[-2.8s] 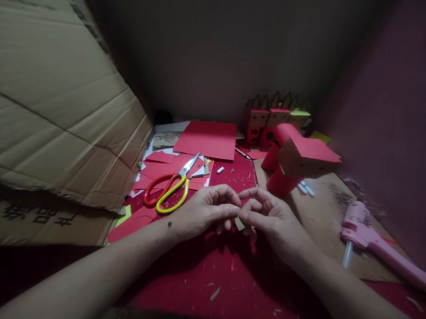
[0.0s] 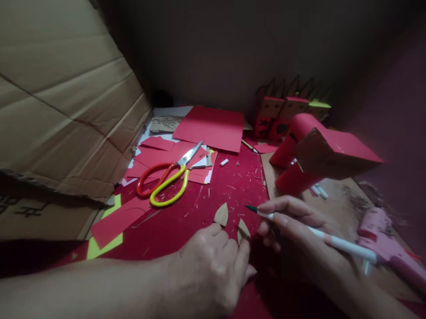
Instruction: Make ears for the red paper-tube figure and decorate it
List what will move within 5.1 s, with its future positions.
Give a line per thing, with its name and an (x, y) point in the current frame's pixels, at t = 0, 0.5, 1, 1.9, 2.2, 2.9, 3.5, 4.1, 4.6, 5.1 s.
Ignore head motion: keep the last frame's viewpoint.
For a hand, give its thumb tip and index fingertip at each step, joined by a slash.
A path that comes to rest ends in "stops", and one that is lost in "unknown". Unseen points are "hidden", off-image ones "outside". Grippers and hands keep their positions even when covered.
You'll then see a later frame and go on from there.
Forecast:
white brush marker with green tip: (313, 234) (307, 240) (297, 239) (295, 241) (293, 239) (293, 240) (295, 241) (294, 241) (294, 242) (294, 244)
left hand: (251, 271)/(253, 244) (249, 268)/(251, 243) (243, 263)/(248, 249) (246, 264)/(244, 255) (246, 263)/(243, 256) (245, 265)/(245, 256) (246, 265)/(242, 262) (243, 266)/(238, 268) (239, 266)/(242, 264) (238, 268)/(243, 264)
right hand: (266, 214)/(261, 212) (254, 223)/(256, 226) (251, 220)/(256, 228) (251, 224)/(256, 232) (249, 222)/(255, 230) (248, 221)/(254, 231) (250, 223)/(256, 233) (249, 222)/(255, 233) (251, 225)/(256, 235) (251, 228)/(256, 238)

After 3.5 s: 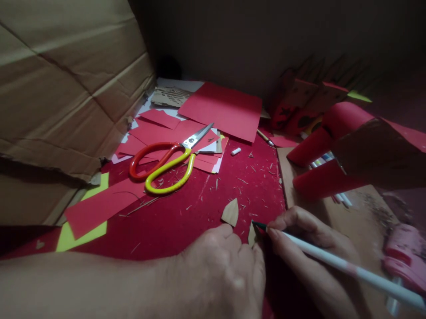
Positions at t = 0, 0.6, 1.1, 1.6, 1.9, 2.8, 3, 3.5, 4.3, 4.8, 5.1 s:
white brush marker with green tip: (335, 261) (335, 262) (334, 264) (334, 267) (333, 263) (333, 264) (332, 266) stops
left hand: (259, 277)/(252, 271) (254, 276)/(248, 279) (249, 277)/(253, 274) (248, 278)/(253, 275) (248, 275)/(253, 273) (249, 276)/(254, 270) (248, 276)/(255, 269) (258, 282)/(255, 271) (261, 283)/(255, 274) (255, 279)/(254, 271) (251, 277)/(251, 277)
right hand: (269, 228)/(275, 240) (269, 227)/(275, 241) (270, 230)/(274, 243) (270, 234)/(275, 246) (272, 231)/(276, 243) (271, 230)/(276, 243) (270, 233)/(276, 247) (270, 233)/(273, 245) (268, 240)/(274, 254) stops

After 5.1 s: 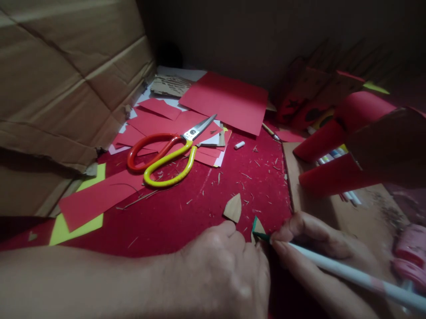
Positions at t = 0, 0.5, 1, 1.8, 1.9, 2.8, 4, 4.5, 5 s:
left hand: (254, 275)/(253, 275) (255, 277)/(255, 270) (255, 276)/(252, 273) (257, 278)/(254, 267) (259, 278)/(255, 264) (267, 288)/(258, 259) (264, 282)/(262, 252) (264, 282)/(258, 258) (271, 291)/(257, 258)
right hand: (273, 239)/(279, 252) (272, 245)/(279, 257) (274, 241)/(276, 253) (274, 233)/(281, 251) (274, 232)/(283, 250) (279, 229)/(288, 249) (280, 234)/(287, 247) (277, 228)/(285, 244) (278, 231)/(285, 242)

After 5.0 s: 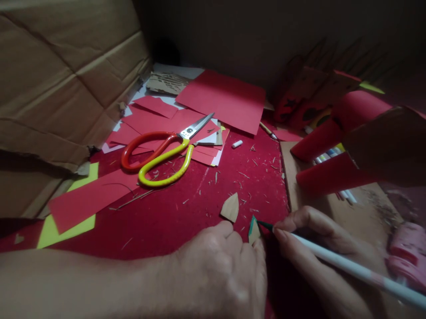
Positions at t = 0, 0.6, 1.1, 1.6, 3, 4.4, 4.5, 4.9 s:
white brush marker with green tip: (341, 262) (340, 261) (341, 265) (340, 264) (342, 270) (344, 270) stops
left hand: (268, 291)/(255, 257) (263, 285)/(249, 268) (267, 289)/(257, 257) (266, 288)/(253, 262) (264, 284)/(262, 254) (260, 280)/(264, 251) (262, 280)/(263, 253) (260, 277)/(263, 250)
right hand: (276, 230)/(283, 242) (276, 226)/(281, 242) (276, 230)/(284, 246) (272, 225)/(280, 243) (279, 237)/(287, 253) (282, 239)/(289, 254) (281, 237)/(286, 251) (282, 239)/(292, 258)

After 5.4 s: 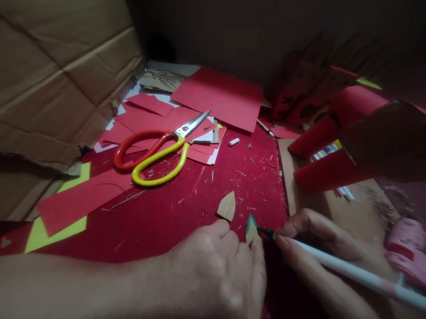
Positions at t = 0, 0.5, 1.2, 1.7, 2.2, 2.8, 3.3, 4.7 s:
left hand: (261, 285)/(266, 245) (252, 280)/(263, 245) (256, 283)/(263, 246) (255, 283)/(262, 245) (255, 280)/(261, 245) (256, 282)/(262, 247) (257, 286)/(262, 246) (258, 286)/(261, 248)
right hand: (274, 234)/(284, 251) (277, 231)/(284, 252) (276, 237)/(285, 256) (276, 238)/(283, 253) (277, 241)/(283, 253) (277, 236)/(284, 252) (282, 240)/(284, 252) (283, 246)/(286, 260)

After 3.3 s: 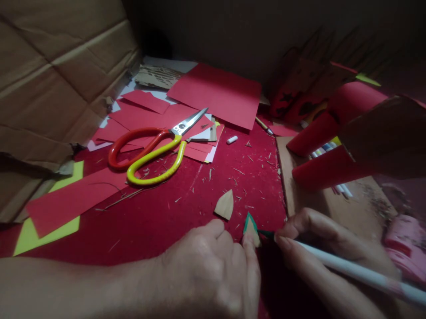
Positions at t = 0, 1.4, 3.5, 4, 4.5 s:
white brush marker with green tip: (343, 266) (344, 270) (344, 276) (344, 273) (344, 269)
left hand: (255, 285)/(261, 245) (256, 285)/(259, 246) (252, 277)/(258, 244) (250, 278)/(259, 243) (254, 281)/(259, 244)
right hand: (280, 238)/(282, 251) (281, 244)/(284, 259) (282, 249)/(287, 268) unknown

